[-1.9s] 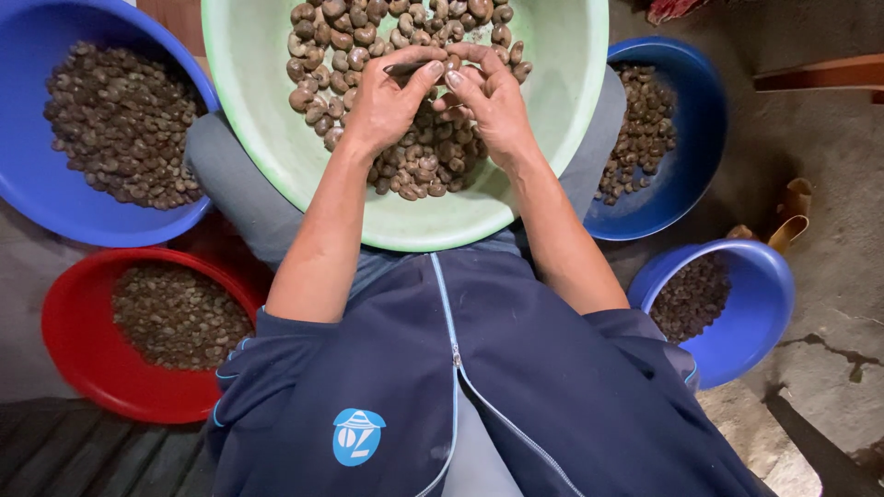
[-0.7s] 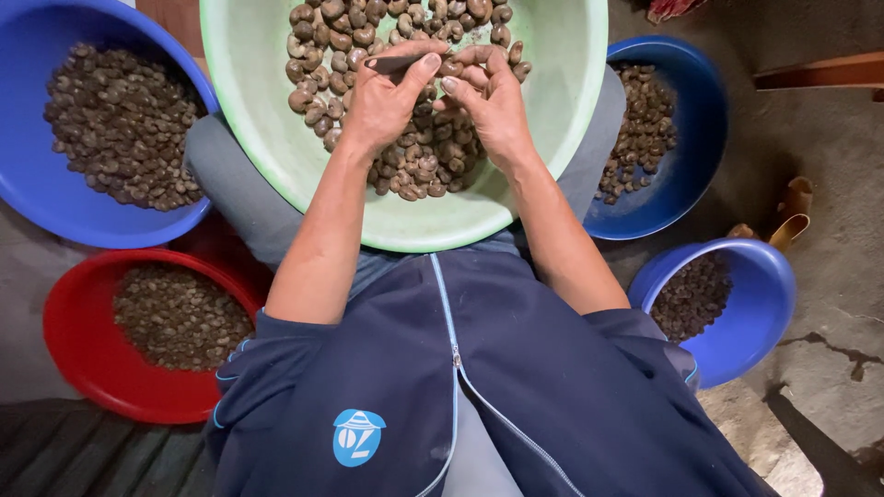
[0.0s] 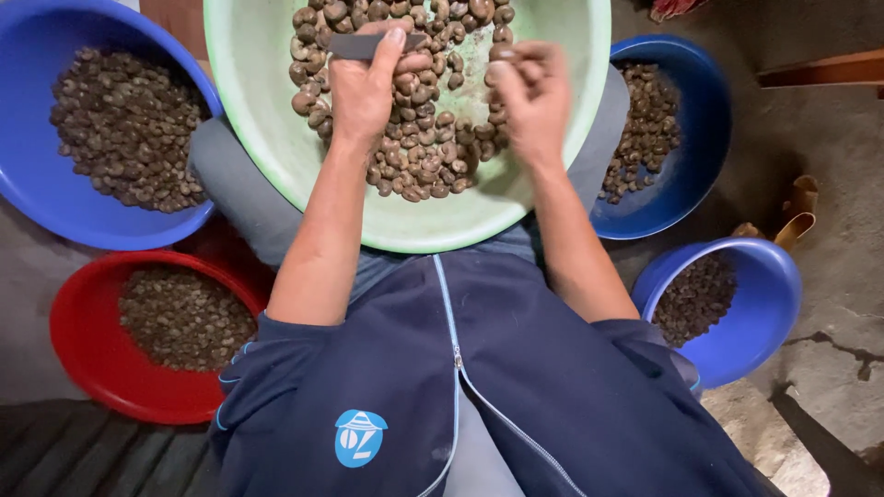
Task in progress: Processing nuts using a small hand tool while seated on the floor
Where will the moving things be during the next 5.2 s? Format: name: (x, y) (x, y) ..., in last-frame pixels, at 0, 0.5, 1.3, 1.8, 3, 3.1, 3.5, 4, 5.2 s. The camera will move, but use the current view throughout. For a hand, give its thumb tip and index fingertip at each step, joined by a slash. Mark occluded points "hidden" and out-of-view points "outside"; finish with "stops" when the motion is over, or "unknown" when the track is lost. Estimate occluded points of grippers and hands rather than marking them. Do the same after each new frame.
small dark knife: (367, 46) (356, 38) (333, 38) (373, 53) (369, 56) (371, 55) (366, 53) (368, 55) (368, 45)
brown cashew nut: hidden hidden hidden (424, 44) (424, 47) (424, 46) (422, 45) (424, 44) (485, 38)
left hand: (396, 37)/(404, 24) (387, 29)/(397, 20) (362, 23)/(367, 4) (404, 46)/(414, 32) (404, 47)/(413, 26) (408, 48)/(417, 30) (401, 43)/(409, 24) (404, 43)/(412, 25) (402, 35)/(408, 27)
right hand: (494, 70)/(514, 51) (673, 129)/(698, 117) (414, 86)/(414, 68) (432, 53)/(432, 33) (432, 63)/(431, 28) (432, 63)/(433, 29) (425, 71)/(427, 27) (428, 69)/(436, 24) (480, 57)/(489, 28)

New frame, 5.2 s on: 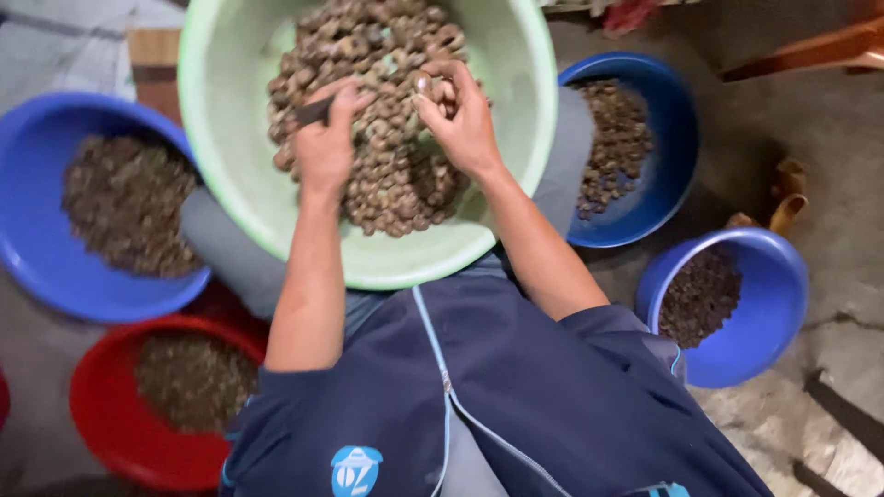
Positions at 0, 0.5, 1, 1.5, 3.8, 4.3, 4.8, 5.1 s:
small dark knife: (320, 108) (283, 115) (269, 132) (302, 126) (311, 111) (311, 108) (314, 114) (306, 111)
left hand: (348, 94)/(355, 86) (321, 93)/(321, 73) (293, 117)/(291, 96) (318, 118)/(322, 100) (331, 101)/(335, 84) (329, 102)/(333, 84) (334, 102)/(336, 84) (326, 100)/(325, 83)
right hand: (421, 101)/(424, 75) (605, 145)/(614, 137) (512, 94)/(511, 68) (371, 182)/(356, 165) unknown

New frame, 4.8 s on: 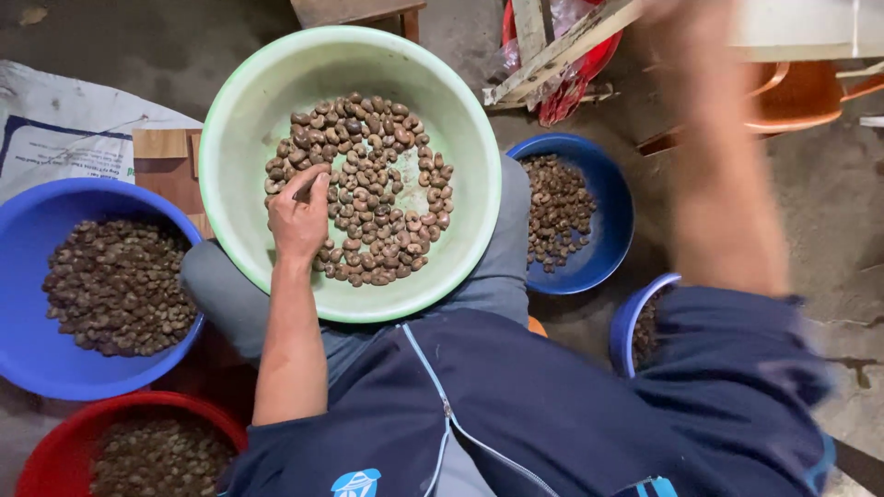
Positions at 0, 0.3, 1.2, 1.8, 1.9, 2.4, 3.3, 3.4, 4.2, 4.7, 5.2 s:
small dark knife: (305, 191) (299, 188) (299, 197) (296, 198) (292, 196) (293, 199) (311, 204) (312, 205) (300, 204) (285, 205) (294, 199)
brown cashew nut: hidden hidden (344, 187) (339, 183) (339, 182) (342, 183) (357, 187) (358, 188) (404, 167) hidden hidden
left hand: (322, 181)/(324, 167) (315, 179)/(315, 167) (326, 184)/(329, 171) (328, 187)/(332, 172) (324, 185)/(328, 173) (329, 187)/(337, 174) (342, 196)/(348, 184) (344, 199)/(350, 187) (329, 192)/(335, 181) (308, 187)/(320, 200) (307, 188)/(302, 174)
right hand: (528, 34)/outside (365, 210)/(349, 197) (346, 200)/(343, 190) (344, 188)/(335, 174) (345, 189)/(334, 176) (348, 186)/(338, 170) (352, 201)/(355, 174) (355, 202)/(356, 174) (395, 179)/(398, 157) (539, 173)/(548, 153) (364, 199)/(363, 198)

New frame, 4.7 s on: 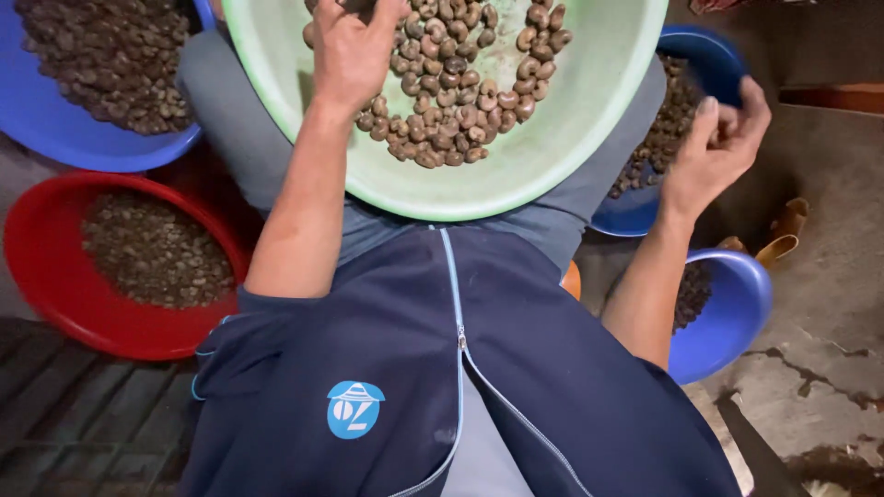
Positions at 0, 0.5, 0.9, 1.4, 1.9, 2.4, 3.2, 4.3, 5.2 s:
small dark knife: (358, 6) outside outside (383, 4) (386, 8) (391, 7) (386, 10) stops
brown cashew nut: hidden hidden (437, 10) (442, 16) (441, 6) (454, 4) hidden hidden hidden
brown cashew nut: hidden hidden hidden hidden hidden hidden hidden outside (454, 7)
left hand: outside/(405, 17) outside outside (428, 6)/outside (430, 5)/outside (434, 9)/outside (423, 3)/outside (426, 10)/outside (433, 15)/outside
right hand: (711, 103)/(746, 80) (457, 36)/(454, 32) (440, 27)/outside (435, 32)/outside (441, 27)/outside (460, 18)/outside (691, 125)/(701, 114) outside (455, 26)/outside

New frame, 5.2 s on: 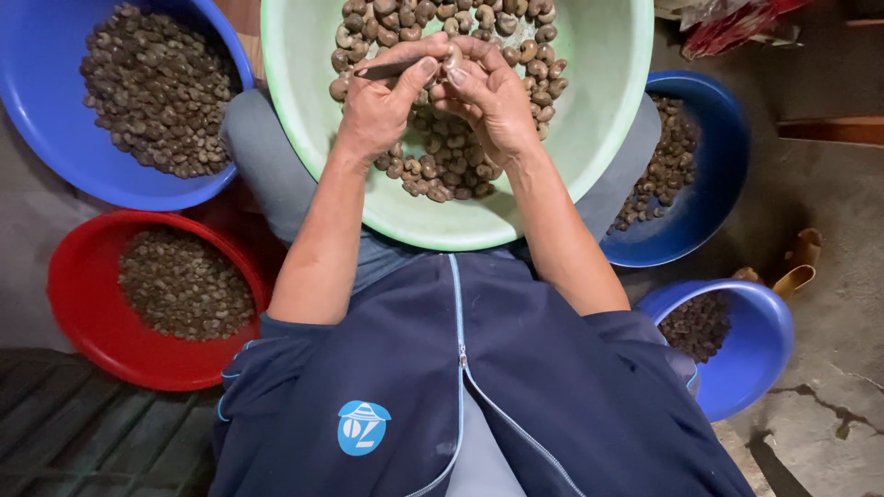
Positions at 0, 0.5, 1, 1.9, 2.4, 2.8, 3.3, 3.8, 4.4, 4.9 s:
brown cashew nut: (452, 59) (452, 63) (450, 69) (452, 70) (452, 73) (451, 66) (465, 52) (454, 65) (499, 60) hidden
left hand: (433, 67)/(445, 46) (437, 70)/(451, 56) (441, 73)/(451, 57) (443, 75)/(455, 60) (442, 73)/(451, 58) (440, 71)/(449, 56) (439, 70)/(448, 53) (441, 69)/(453, 56) (424, 58)/(428, 40) (415, 57)/(419, 40)
right hand: (453, 75)/(454, 43) (449, 78)/(454, 39) (443, 82)/(453, 43) (440, 80)/(457, 46) (440, 88)/(459, 52) (448, 82)/(457, 55) (474, 59)/(470, 44) (457, 72)/(457, 42) (500, 66)/(508, 47) (699, 166)/(715, 158)

